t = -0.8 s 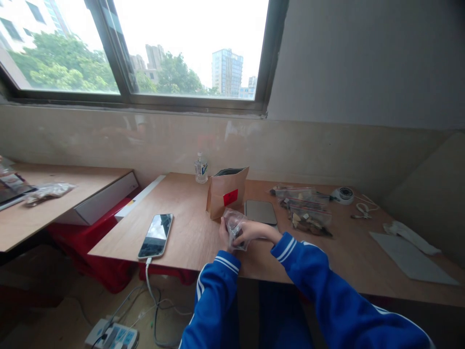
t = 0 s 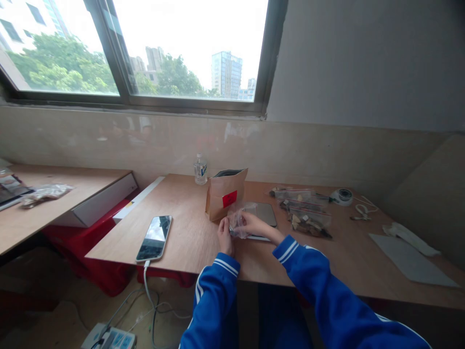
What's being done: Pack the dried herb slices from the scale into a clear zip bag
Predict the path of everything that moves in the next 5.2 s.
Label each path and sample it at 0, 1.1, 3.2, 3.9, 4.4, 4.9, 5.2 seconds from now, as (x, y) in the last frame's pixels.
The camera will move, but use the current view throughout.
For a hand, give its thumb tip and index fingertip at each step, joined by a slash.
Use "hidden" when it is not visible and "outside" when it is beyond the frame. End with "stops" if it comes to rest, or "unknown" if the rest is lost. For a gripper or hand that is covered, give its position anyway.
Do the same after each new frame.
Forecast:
right hand: (233, 232)/(232, 222) (230, 230)/(227, 225) (224, 170)/(229, 179) (254, 187)/(249, 196) (232, 227)/(225, 221) (239, 235)/(234, 229) (245, 200)/(240, 196)

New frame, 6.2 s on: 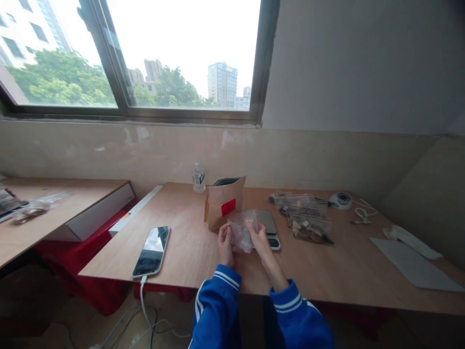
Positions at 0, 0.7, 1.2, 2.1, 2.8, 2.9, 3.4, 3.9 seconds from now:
clear zip bag, nearly empty: (240, 232) (240, 241) (233, 244) (227, 250) (223, 257) stops
clear zip bag for herb slices: (311, 229) (311, 229) (311, 229) (311, 228) (287, 236) (279, 243) (243, 248) (244, 252)
left hand: (230, 229)/(230, 226) (231, 231)/(231, 230) (222, 220)/(220, 220) (237, 251)/(235, 237) (261, 244)/(257, 230) (264, 249)/(264, 243) (253, 247)/(255, 244) (255, 252)/(261, 255)

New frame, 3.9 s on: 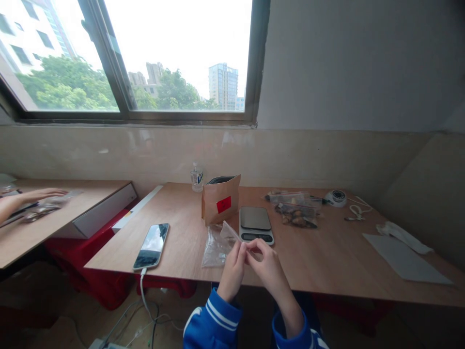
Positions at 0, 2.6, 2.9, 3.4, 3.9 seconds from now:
clear zip bag for herb slices: (234, 243) hidden (220, 240) (218, 235) (218, 234)
small pinch of dark herb slices: hidden (225, 232) (219, 235) (222, 214) (219, 168)
right hand: (244, 247)/(245, 253) (224, 242)/(220, 233) (222, 242)/(215, 236) (222, 222)/(217, 214) (220, 173)/(220, 166)

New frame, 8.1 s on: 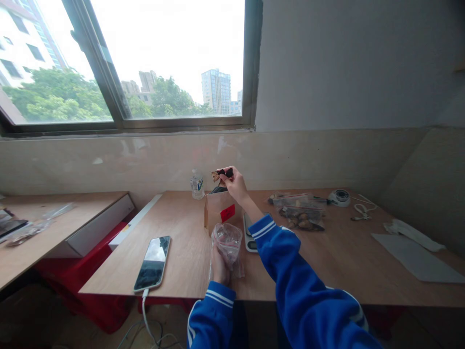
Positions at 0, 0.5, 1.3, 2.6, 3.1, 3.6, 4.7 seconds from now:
clear zip bag for herb slices: (227, 244) (226, 243) (230, 247) (237, 253) (233, 250) hidden (246, 261)
bunch of dark and tan herb slices: (222, 174) (220, 187) hidden hidden hidden hidden hidden
left hand: (217, 238)/(226, 235) (218, 238)/(225, 235) (220, 238)/(225, 233) (228, 240)/(230, 238) (228, 241)/(228, 237) unknown
right hand: (220, 175)/(222, 173) (226, 186)/(223, 185) (233, 245)/(229, 249) (239, 263)/(238, 269) (236, 234)/(233, 238) (231, 187)/(227, 186) (255, 252)/(253, 248)

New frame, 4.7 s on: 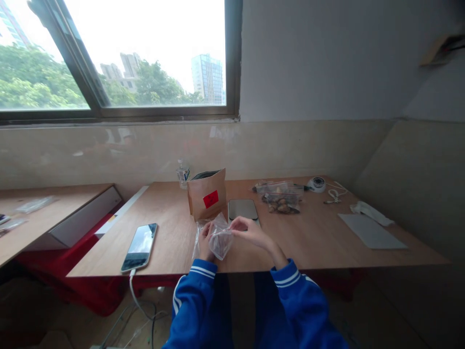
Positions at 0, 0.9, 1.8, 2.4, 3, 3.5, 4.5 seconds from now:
clear zip bag for herb slices: (220, 238) (233, 230) (210, 233) (208, 238) (204, 245) stops
clear zip bag of mixed herb slices: (283, 203) (283, 203) (282, 202) (281, 205) (289, 202) (265, 220) (236, 234)
left hand: (216, 224)/(216, 224) (217, 222)/(219, 225) (216, 237)/(218, 226) (203, 240)/(203, 221) (203, 237)/(202, 222) (228, 229)/(238, 229) (236, 233)/(238, 239)
right hand: (231, 231)/(231, 228) (241, 218)/(241, 220) (278, 207)/(285, 202) (282, 213)/(285, 211) (306, 210)/(302, 209) (265, 231)/(260, 235) (236, 238)/(239, 236)

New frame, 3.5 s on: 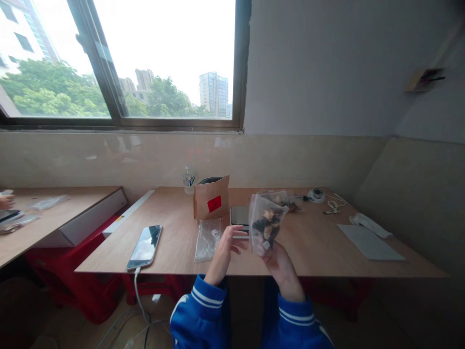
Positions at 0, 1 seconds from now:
clear zip bag of mixed herb slices: (266, 223) (239, 235)
left hand: (231, 228)/(241, 230) (239, 233)/(241, 240)
right hand: (265, 233)/(261, 237) (239, 237)/(241, 237)

